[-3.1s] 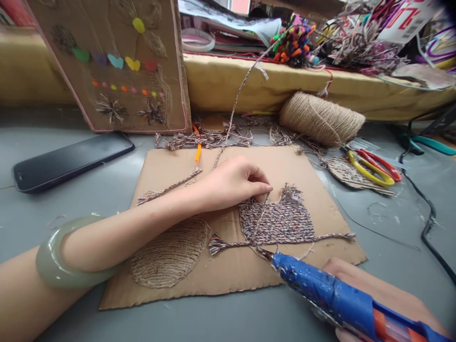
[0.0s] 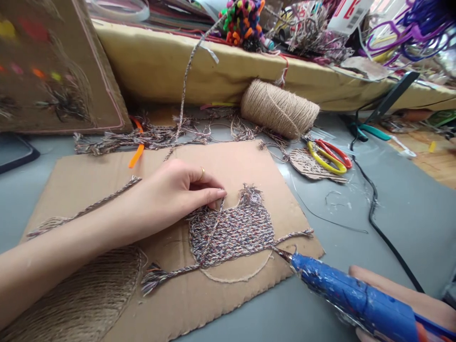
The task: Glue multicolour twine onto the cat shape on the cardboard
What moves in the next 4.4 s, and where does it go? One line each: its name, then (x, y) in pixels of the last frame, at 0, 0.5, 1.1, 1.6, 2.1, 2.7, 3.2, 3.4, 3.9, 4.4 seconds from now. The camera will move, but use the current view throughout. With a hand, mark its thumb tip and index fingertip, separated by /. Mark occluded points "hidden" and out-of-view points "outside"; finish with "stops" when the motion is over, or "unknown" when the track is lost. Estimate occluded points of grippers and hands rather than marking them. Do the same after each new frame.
blue hot glue gun: hidden hidden (348, 203) (337, 203) stops
long multicolour twine strand: (173, 148) (175, 144) (170, 142) (162, 149) (151, 143) (159, 175) (159, 176) (160, 174) (161, 174) (191, 175)
left hand: (225, 196)/(226, 200) (226, 195)/(225, 198) (229, 193)/(225, 205) (233, 203)/(236, 203) (199, 212)/(205, 209) (183, 278)/(206, 267) (165, 309)/(199, 279) (176, 296)/(194, 280) (171, 311)/(195, 288) (190, 298)/(212, 276)

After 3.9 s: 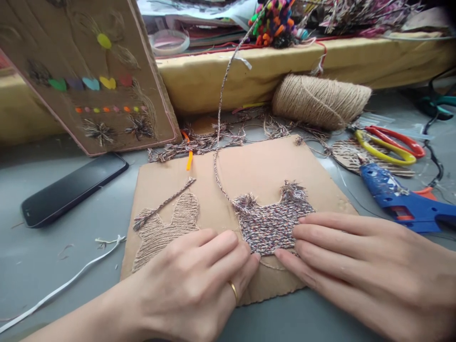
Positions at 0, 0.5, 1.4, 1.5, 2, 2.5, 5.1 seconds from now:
long multicolour twine strand: (216, 176) (240, 176) (303, 161) (303, 162) (306, 162) (319, 164) (318, 171)
left hand: (245, 280)/(252, 270) (256, 275)/(265, 262) (256, 265)/(252, 264) (254, 268)/(257, 262) (307, 267)/(295, 255) (308, 265)/(292, 257) (262, 226)/(278, 227)
right hand: (319, 269)/(285, 265) (355, 263)/(306, 247) (383, 258)/(330, 244) (383, 259)/(329, 244) (382, 266)/(327, 247) (410, 282)/(338, 257) (415, 241)/(383, 237)

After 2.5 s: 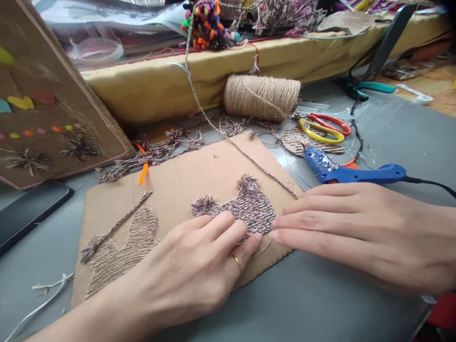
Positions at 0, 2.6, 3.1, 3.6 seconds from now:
long multicolour twine strand: (247, 157) (255, 162) (260, 159) (260, 159)
left hand: (254, 251)/(249, 246) (208, 225)/(225, 222) (204, 176)/(207, 178) (297, 193)/(287, 200)
right hand: (323, 243)/(276, 237) (331, 207)/(313, 210) (376, 207)/(345, 206) (383, 192)/(354, 166)

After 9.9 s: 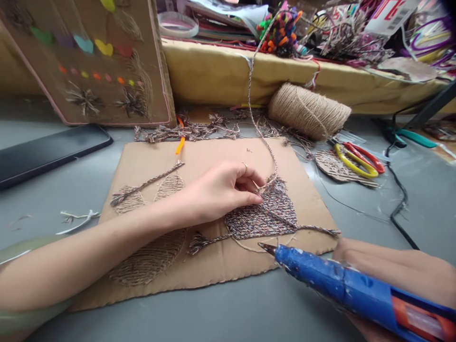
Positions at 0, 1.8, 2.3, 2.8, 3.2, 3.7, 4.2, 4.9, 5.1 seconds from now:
blue hot glue gun: hidden hidden (425, 175) (374, 204) stops
long multicolour twine strand: (273, 160) (277, 160) (280, 153) (281, 152) (273, 160) (266, 163) (263, 168) stops
left hand: (263, 201)/(266, 190) (266, 202)/(265, 191) (271, 200)/(264, 191) (268, 199)/(262, 185) (268, 217)/(273, 222) (268, 236)/(285, 239) (274, 233)/(262, 247) (276, 240)/(274, 239) (279, 243)/(281, 237)

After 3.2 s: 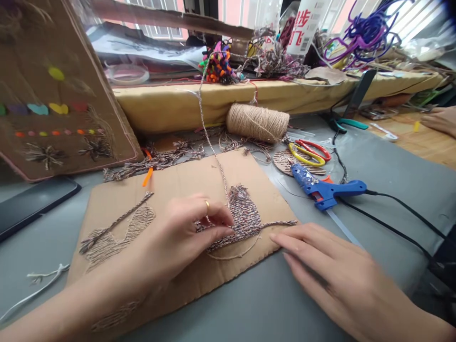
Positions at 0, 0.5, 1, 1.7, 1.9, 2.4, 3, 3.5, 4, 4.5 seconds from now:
long multicolour twine strand: (222, 176) (220, 178) (221, 181) (221, 180) (221, 180) (224, 179) (223, 178) (223, 182) (215, 182) (209, 183)
left hand: (226, 226)/(230, 229) (228, 242)/(244, 241) (232, 239)/(229, 253) (235, 245)/(240, 243) (238, 246)/(246, 239) (243, 237)/(242, 244) (242, 237)/(244, 243) (234, 245)/(240, 239) (214, 246)/(218, 247) (200, 257)/(211, 253)
right hand: (296, 255)/(272, 242) (284, 240)/(259, 226) (288, 245)/(263, 237) (286, 245)/(260, 237) (288, 243)/(262, 238) (287, 241)/(261, 237) (284, 243)/(259, 236) (278, 249)/(254, 239) (277, 254)/(248, 238) (272, 256)/(241, 241)

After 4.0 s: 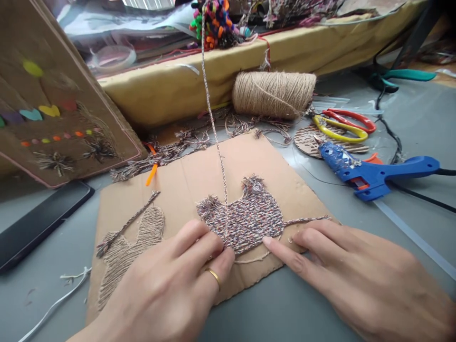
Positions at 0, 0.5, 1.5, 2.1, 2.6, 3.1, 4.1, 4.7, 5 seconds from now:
long multicolour twine strand: (224, 177) (217, 178) (209, 182) (211, 184) (213, 174) (220, 170) stops
left hand: (228, 257)/(234, 252) (214, 269)/(226, 259) (209, 275)/(228, 263) (210, 273)/(215, 272) (223, 279)/(235, 260) (228, 259)/(246, 246) (189, 257)/(208, 273) (171, 252)/(200, 270) (298, 243)/(288, 237)
right hand: (310, 264)/(270, 241) (303, 266)/(261, 244) (280, 274)/(246, 249) (276, 279)/(243, 254) (315, 257)/(274, 239) (328, 251)/(284, 235) (320, 243)/(303, 236) (341, 252)/(323, 247) (321, 235)/(301, 223)

